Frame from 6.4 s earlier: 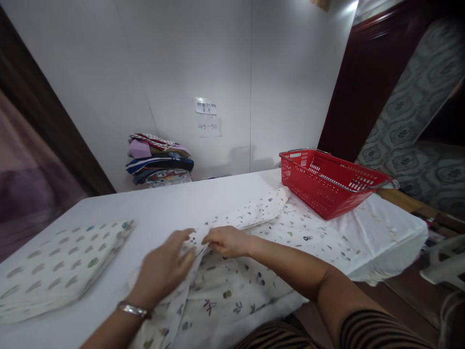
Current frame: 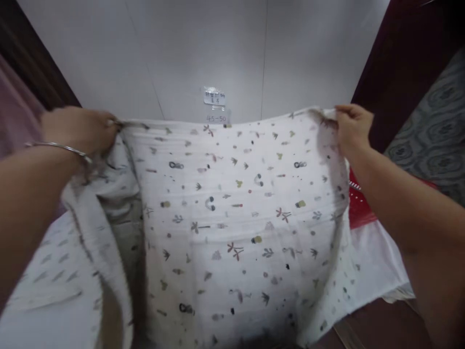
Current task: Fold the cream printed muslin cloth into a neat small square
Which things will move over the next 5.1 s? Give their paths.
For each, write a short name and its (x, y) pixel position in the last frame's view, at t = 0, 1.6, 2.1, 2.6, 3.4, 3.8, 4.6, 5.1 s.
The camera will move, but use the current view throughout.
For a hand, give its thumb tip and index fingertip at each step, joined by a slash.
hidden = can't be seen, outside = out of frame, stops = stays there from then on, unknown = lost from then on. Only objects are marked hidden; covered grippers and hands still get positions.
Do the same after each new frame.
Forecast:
cream printed muslin cloth: (232, 228) (239, 223) (239, 227) (240, 229) (215, 234) (196, 238) (202, 226) (220, 212)
right hand: (335, 113)/(334, 108) (345, 233)/(341, 234) unknown

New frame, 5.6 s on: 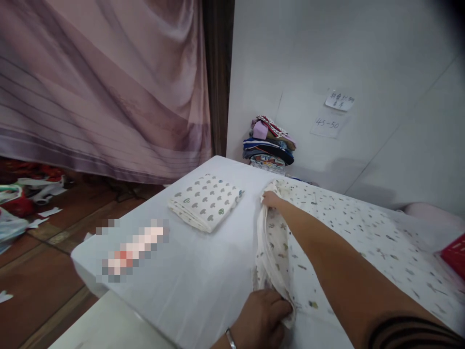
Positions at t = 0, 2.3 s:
cream printed muslin cloth: (352, 238) (266, 227)
left hand: (277, 335)/(290, 324) (188, 230)/(187, 230)

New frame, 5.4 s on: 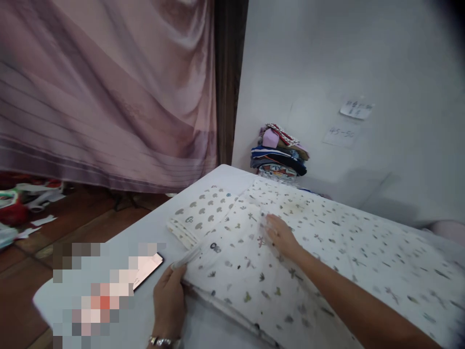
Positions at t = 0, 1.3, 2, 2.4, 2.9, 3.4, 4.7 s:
cream printed muslin cloth: (327, 257) (408, 342) (421, 336) (408, 325) (396, 312) (359, 300) (356, 286)
left hand: (185, 265)/(187, 269) (204, 264)/(194, 251) (229, 309)/(234, 307) (222, 318)/(227, 312) (200, 281)/(199, 280) (205, 274)/(200, 272) outside
right hand: (265, 228)/(263, 219) outside outside outside outside outside outside

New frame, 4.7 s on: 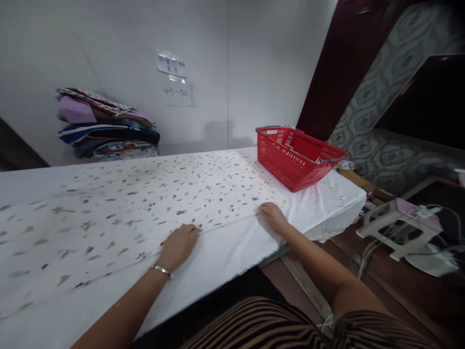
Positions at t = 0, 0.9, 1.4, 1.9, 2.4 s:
cream printed muslin cloth: (153, 204) (171, 203) (177, 208) (192, 203) (194, 200)
left hand: (197, 235)/(200, 233) (197, 237)/(207, 235) (184, 245)/(195, 240) (160, 254)/(169, 250) (113, 278)/(125, 271)

